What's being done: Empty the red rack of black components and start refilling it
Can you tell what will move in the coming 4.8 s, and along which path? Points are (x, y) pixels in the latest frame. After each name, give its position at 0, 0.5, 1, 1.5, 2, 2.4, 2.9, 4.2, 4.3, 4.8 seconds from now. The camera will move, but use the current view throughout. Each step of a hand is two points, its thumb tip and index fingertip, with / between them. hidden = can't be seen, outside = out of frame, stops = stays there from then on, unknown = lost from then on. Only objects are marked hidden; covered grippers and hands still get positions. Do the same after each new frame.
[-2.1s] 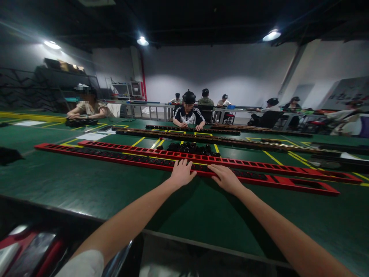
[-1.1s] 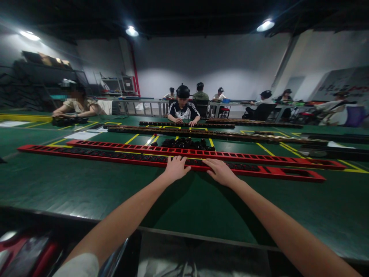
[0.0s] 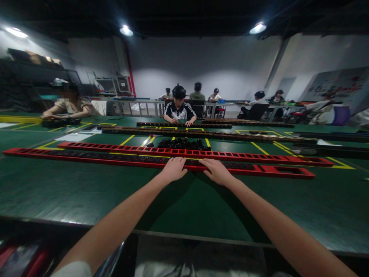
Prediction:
left hand: (187, 168)/(187, 159) (178, 162)/(180, 160) (180, 163)/(181, 162) (180, 163)/(179, 163) (181, 163)/(180, 162) (182, 164)/(184, 161) (185, 164)/(187, 163) (191, 173)/(198, 165) (191, 173)/(198, 165) (190, 171)/(196, 162)

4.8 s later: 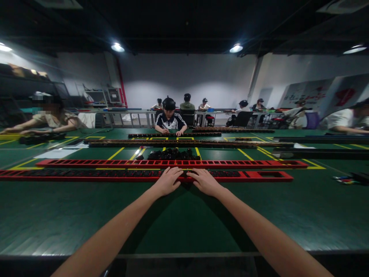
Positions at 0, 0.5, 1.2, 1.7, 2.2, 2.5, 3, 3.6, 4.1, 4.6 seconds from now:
left hand: (180, 182)/(185, 172) (180, 183)/(185, 172) (180, 182)/(185, 172) (187, 175)/(188, 175) (186, 177)/(188, 175) stops
right hand: (194, 182)/(187, 174) (195, 181)/(188, 172) (195, 180)/(188, 172) (196, 182)/(189, 171) (196, 179)/(194, 172) (197, 178)/(194, 173) (196, 181)/(191, 173) (197, 179)/(193, 174) (200, 179)/(194, 172) (201, 179)/(195, 172)

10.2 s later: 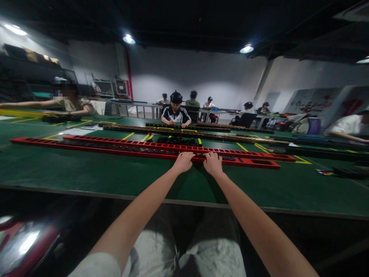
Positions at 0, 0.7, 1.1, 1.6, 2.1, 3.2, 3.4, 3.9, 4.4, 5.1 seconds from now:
left hand: (190, 162)/(196, 155) (190, 162)/(196, 155) (190, 162)/(196, 156) (190, 162)/(196, 155) (190, 162)/(196, 155) (191, 161)/(196, 155) (195, 157)/(196, 156) (204, 161)/(204, 155) stops

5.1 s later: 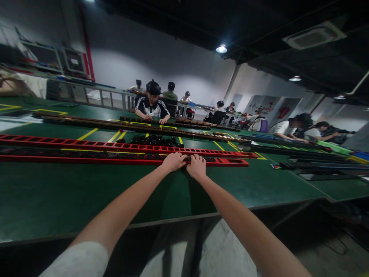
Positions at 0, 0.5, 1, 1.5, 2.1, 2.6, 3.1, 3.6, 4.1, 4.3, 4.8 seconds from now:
long red slotted rack with black components: (132, 158) (135, 159) (135, 159) (146, 158) (136, 159) (137, 161) (137, 160) (137, 160) (135, 160) stops
right hand: (189, 164)/(190, 157) (199, 164)/(196, 158) (196, 163)/(190, 157) (194, 165)/(189, 157) (195, 164)/(192, 157) (196, 164)/(193, 158) (196, 165)/(193, 158) (196, 166)/(193, 159) (197, 165)/(193, 159) (198, 164)/(197, 159) (200, 164)/(198, 159)

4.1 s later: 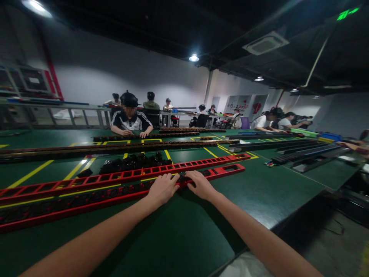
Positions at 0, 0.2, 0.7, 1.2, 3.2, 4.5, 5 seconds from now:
long red slotted rack with black components: (104, 198) (104, 196) (103, 196) (97, 195) (94, 194) (101, 194) (102, 194)
left hand: (178, 184)/(178, 175) (178, 184)/(178, 172) (179, 184)/(178, 175) (182, 181)/(177, 174) (185, 178)/(183, 172) (188, 184)/(188, 172) (188, 184)/(188, 172)
right hand: (189, 183)/(184, 176) (191, 182)/(188, 175) (193, 181)/(190, 175) (192, 178)/(191, 173) (193, 174)/(196, 167) (203, 175)/(201, 169) (204, 175)/(201, 169)

